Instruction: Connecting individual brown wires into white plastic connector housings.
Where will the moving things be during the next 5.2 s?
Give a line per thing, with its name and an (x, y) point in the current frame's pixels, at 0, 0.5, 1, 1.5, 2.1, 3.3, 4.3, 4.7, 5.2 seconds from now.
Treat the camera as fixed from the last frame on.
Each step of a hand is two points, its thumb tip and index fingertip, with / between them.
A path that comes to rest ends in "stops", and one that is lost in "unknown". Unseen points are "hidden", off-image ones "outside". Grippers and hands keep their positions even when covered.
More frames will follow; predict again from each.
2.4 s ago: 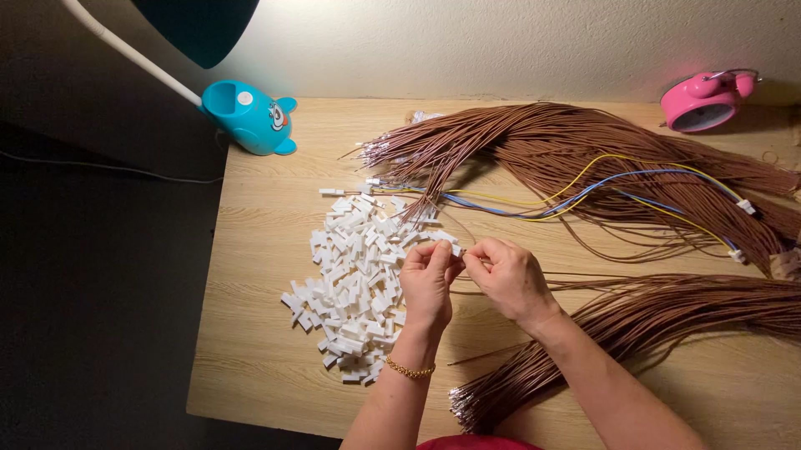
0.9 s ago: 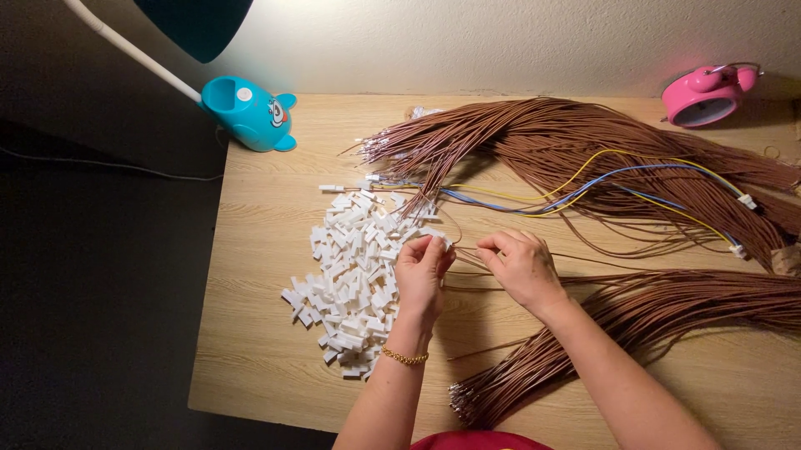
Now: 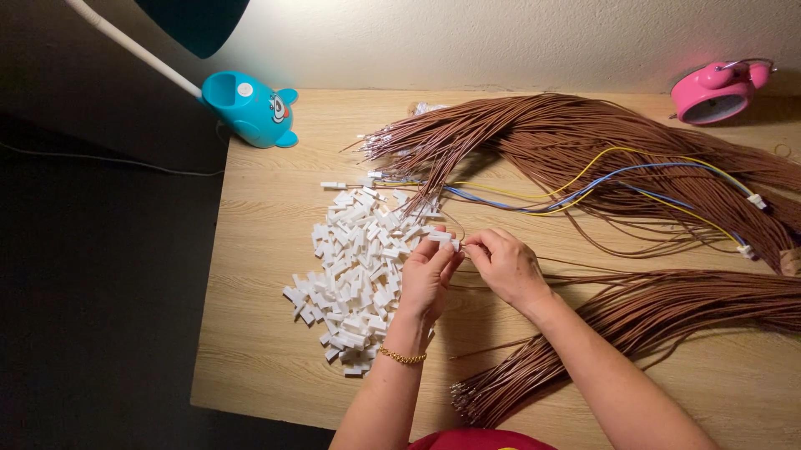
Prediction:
white connector housing: (452, 244) (451, 243) (465, 230) (451, 239) (442, 228) stops
white connector housing: (438, 236) (437, 235) (424, 237) (335, 191) (325, 171) stops
single brown wire: (516, 341) (516, 341) (516, 341) (516, 341) (516, 341) (572, 318) (586, 274) (586, 275) (592, 277)
left hand: (448, 244)/(444, 227) (444, 244)/(443, 227) (428, 239)/(425, 221) (348, 192)/(346, 185) (334, 173)/(314, 157) (428, 213)/(435, 210) (413, 108)/(417, 110) (415, 140)/(404, 102) (440, 205)/(421, 202)
right hand: (470, 245)/(470, 242) (468, 245)/(473, 242) (488, 240)/(490, 237) (473, 246)/(476, 243) (477, 297)/(481, 290) (483, 333)/(490, 328) (491, 297)/(491, 293) (495, 297)/(497, 292) (493, 293)/(495, 287)

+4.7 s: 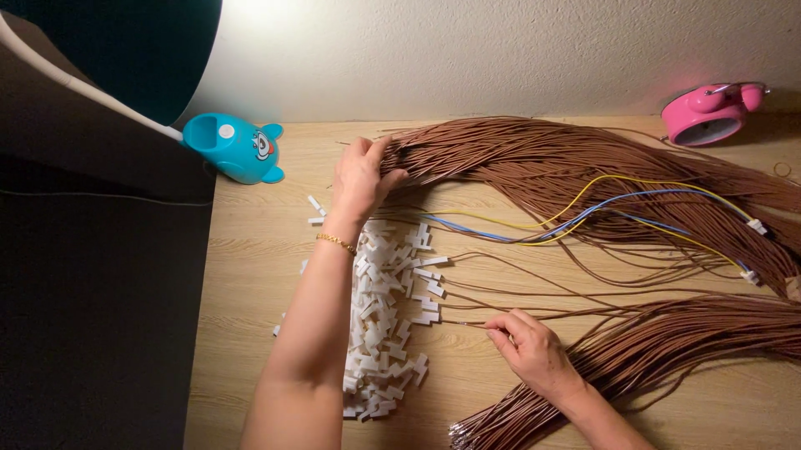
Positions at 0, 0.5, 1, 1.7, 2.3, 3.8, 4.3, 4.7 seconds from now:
single brown wire: (582, 314) (587, 315) (598, 317) (598, 327) (603, 331) (599, 331) (600, 332) (606, 337)
white connector housing: hidden hidden (402, 252) (465, 332) (457, 334) (450, 323) stops
left hand: (401, 174)/(388, 138) (431, 236)/(411, 234) (412, 253)/(399, 243) (472, 344)/(462, 320) (460, 343)/(460, 322) (444, 325)/(440, 310) stops
right hand: (491, 332)/(493, 327) (489, 330)/(491, 323) (498, 316)/(499, 308) (485, 331)/(483, 323) (480, 340)/(475, 324) (491, 332)/(494, 323) (488, 336)/(492, 327) (489, 339)/(494, 333)

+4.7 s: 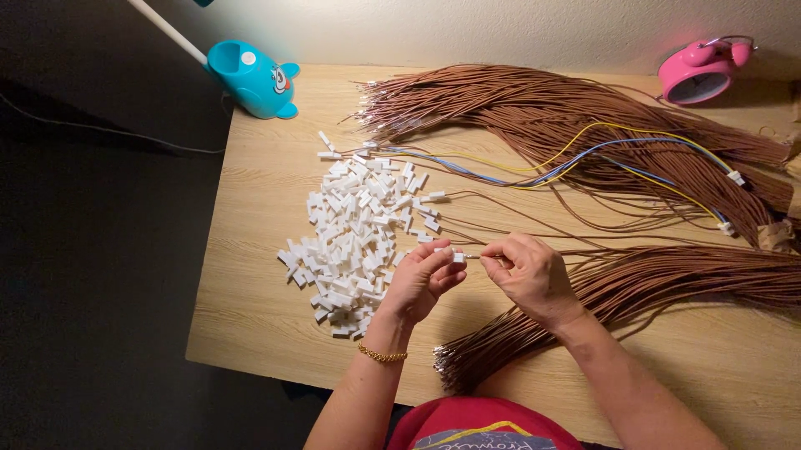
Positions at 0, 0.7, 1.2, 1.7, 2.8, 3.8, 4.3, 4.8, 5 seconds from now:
white connector housing: (452, 256) (459, 254) (459, 257) (458, 256) (462, 250) (451, 240) (452, 241) (457, 243) (459, 243)
left hand: (447, 251)/(446, 242) (454, 249)/(454, 239) (454, 251)/(454, 242) (453, 250)/(454, 241) (456, 242)/(456, 232) (445, 235)/(446, 223) (446, 236)/(446, 225) (452, 238)/(452, 227) (452, 237)/(454, 228)
right hand: (484, 259)/(489, 254) (477, 258)/(485, 258) (476, 261)/(483, 259) (475, 260)/(479, 260) (482, 254)/(484, 253) (485, 242)/(492, 248) stops

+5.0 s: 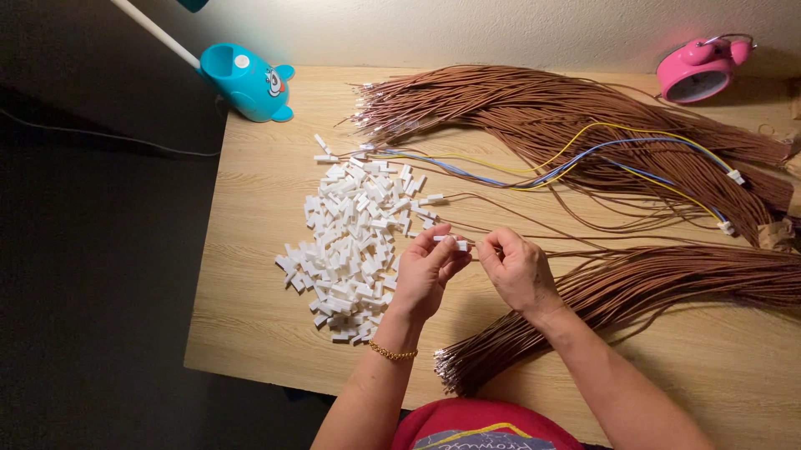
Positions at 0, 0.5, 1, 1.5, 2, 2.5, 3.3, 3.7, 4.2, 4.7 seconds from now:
left hand: (448, 238)/(449, 228) (453, 240)/(453, 232) (450, 240)/(448, 231) (450, 245)/(449, 238) (450, 247)/(449, 239) (453, 243)/(454, 236) (460, 241)/(466, 234) (456, 235)/(461, 240) (448, 237)/(442, 219) (448, 236)/(447, 227)

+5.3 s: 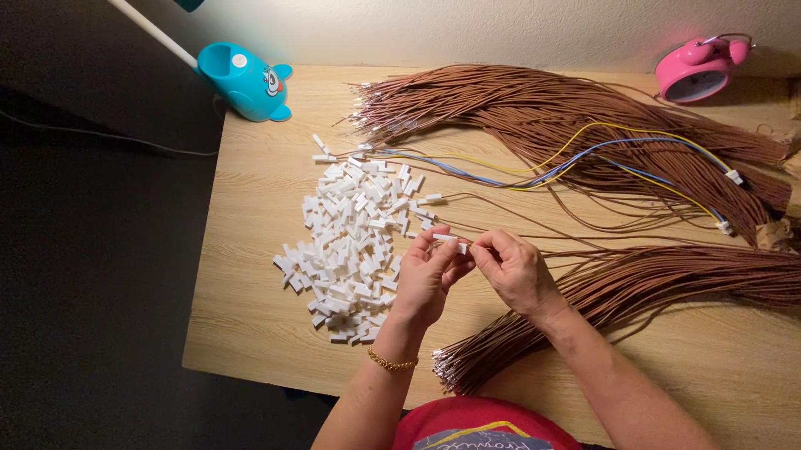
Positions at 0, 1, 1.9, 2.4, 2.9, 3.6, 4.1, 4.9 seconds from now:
white connector housing: (453, 244) (455, 243) (434, 234) (447, 239) (451, 241) stops
left hand: (450, 240)/(447, 228) (452, 243)/(456, 235) (430, 234)/(432, 226) (442, 236)/(444, 231) (445, 238)/(450, 235) (450, 238)/(452, 234) stops

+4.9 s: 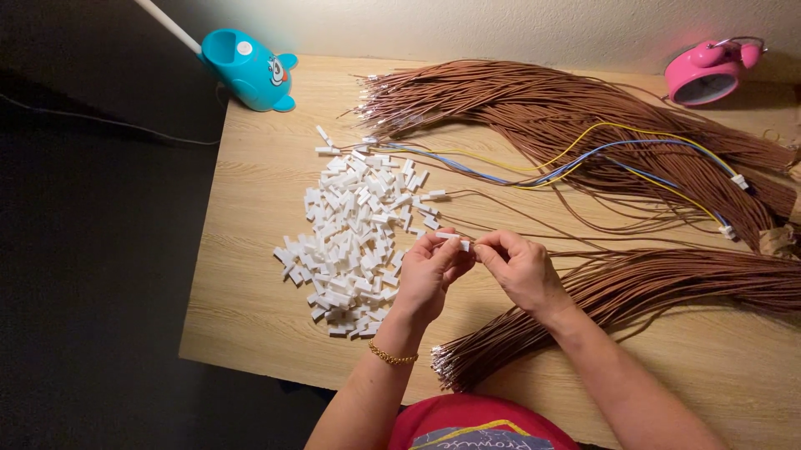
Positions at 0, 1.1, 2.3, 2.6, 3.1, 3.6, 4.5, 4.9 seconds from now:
white connector housing: (456, 241) (437, 232) (420, 235) (420, 235) (420, 235) (420, 235) hidden hidden
white connector housing: hidden hidden hidden (398, 259) (452, 264) (456, 258) (437, 249) (441, 247)
single brown wire: hidden hidden hidden (564, 278) (572, 268) (574, 265) stops
left hand: (452, 239)/(453, 235) (436, 229)/(435, 222) (407, 263)/(396, 259) (408, 258)/(401, 251) (459, 274)/(454, 261) (456, 263)/(459, 254) (439, 249)/(433, 235) (440, 247)/(433, 235)
right hand: (478, 248)/(478, 246) (476, 240)/(479, 238) (460, 336)/(468, 330) (468, 291)/(468, 287) (466, 261)/(461, 255) (471, 259)/(467, 256) (479, 258)/(481, 252) (479, 257)/(483, 256)

